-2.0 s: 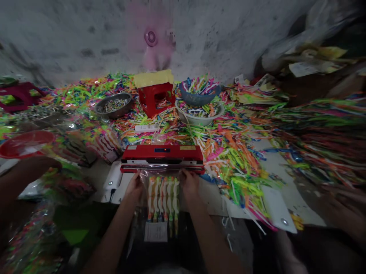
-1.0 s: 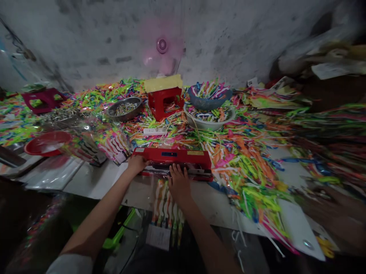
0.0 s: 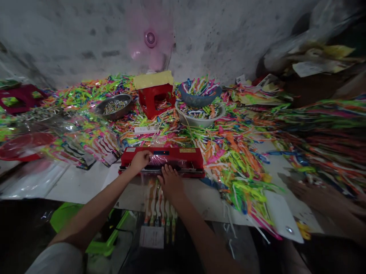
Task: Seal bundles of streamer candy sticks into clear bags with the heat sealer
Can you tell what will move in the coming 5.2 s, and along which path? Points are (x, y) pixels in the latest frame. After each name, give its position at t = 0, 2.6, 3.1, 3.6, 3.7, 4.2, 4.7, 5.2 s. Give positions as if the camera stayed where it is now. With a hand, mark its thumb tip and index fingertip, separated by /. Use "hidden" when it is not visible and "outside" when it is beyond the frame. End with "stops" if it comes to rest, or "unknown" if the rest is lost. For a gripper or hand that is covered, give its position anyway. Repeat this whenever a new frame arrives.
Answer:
clear bag of yellow, orange and green candy sticks: (159, 207) (69, 188) (76, 183) stops
clear bag of pink and white candy sticks: (105, 147) (105, 147) (102, 148) (93, 143) (89, 140) (143, 159) (166, 260) (171, 224)
left hand: (149, 157)/(152, 158) (13, 180)/(15, 179) (61, 118)/(51, 119) (67, 109)/(71, 113) (62, 97)/(71, 102) (68, 94)/(78, 105) (96, 261)/(111, 250) (143, 186)/(150, 185)
right hand: (159, 176)/(162, 168) (75, 196)/(77, 179) (143, 202)/(143, 199) (160, 198)/(157, 199) (159, 191)/(158, 191) (166, 139)/(165, 131) (210, 255)/(203, 249) (194, 191)/(191, 191)

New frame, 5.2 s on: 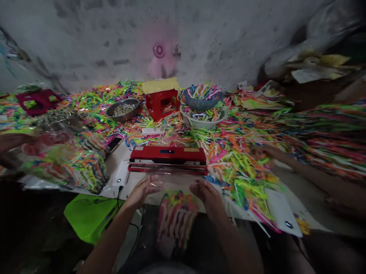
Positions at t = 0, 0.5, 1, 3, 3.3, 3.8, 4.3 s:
clear bag of pink and white candy sticks: (176, 217) (172, 212) (167, 211) (169, 200) stops
left hand: (152, 177)/(158, 178) (153, 172)/(155, 173) (147, 170)/(148, 171) (151, 172)/(147, 169) (148, 171)/(145, 174) (151, 167)/(146, 168) (142, 156)/(141, 157)
right hand: (199, 181)/(196, 183) (193, 167)/(194, 171) (189, 170)/(189, 178) (194, 169)/(194, 172) (188, 168)/(191, 171) (188, 172)/(188, 173) (185, 169)/(187, 172)

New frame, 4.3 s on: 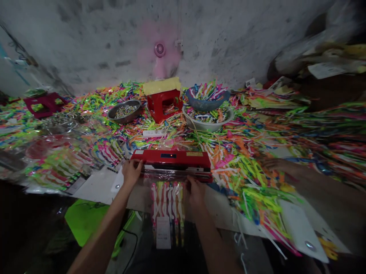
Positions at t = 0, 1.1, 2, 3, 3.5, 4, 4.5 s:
clear bag of pink and white candy sticks: (168, 209) (163, 205) (165, 203) (162, 204) stops
left hand: (142, 161)/(140, 162) (145, 154)/(145, 152) (150, 183)/(161, 173) (151, 156)/(155, 155) (151, 160)/(156, 159) (152, 161)/(158, 158) (159, 165)/(158, 167)
right hand: (187, 176)/(189, 179) (175, 165)/(176, 165) (183, 180)/(178, 174) stops

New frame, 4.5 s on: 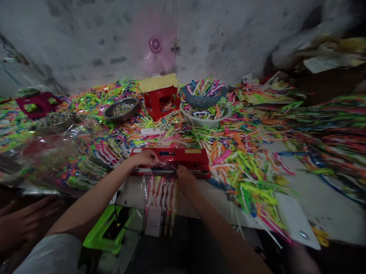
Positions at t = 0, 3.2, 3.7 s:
clear bag of green and white candy sticks: hidden (158, 185) (165, 181)
right hand: (181, 175)/(176, 170) (167, 162)/(178, 166) (182, 170)/(179, 159)

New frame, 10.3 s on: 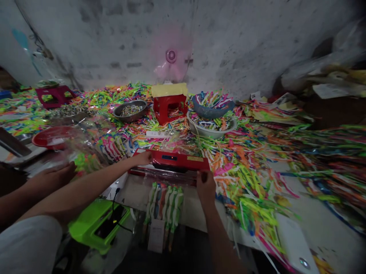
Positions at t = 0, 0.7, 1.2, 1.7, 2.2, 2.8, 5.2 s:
clear bag of green and white candy sticks: (164, 211) (160, 206) (160, 206) (160, 203) (160, 202) (160, 203) (185, 245)
left hand: (151, 162)/(152, 162) (147, 156)/(150, 158) (149, 155)/(149, 157) (152, 177)/(157, 175) (152, 170)/(151, 172) (151, 158)/(152, 160) unknown
right hand: (195, 170)/(196, 171) (168, 167)/(172, 167) (185, 163)/(182, 159) (185, 186)/(178, 178) (185, 186)/(179, 176) (185, 180)/(180, 173) (197, 168)/(189, 154)

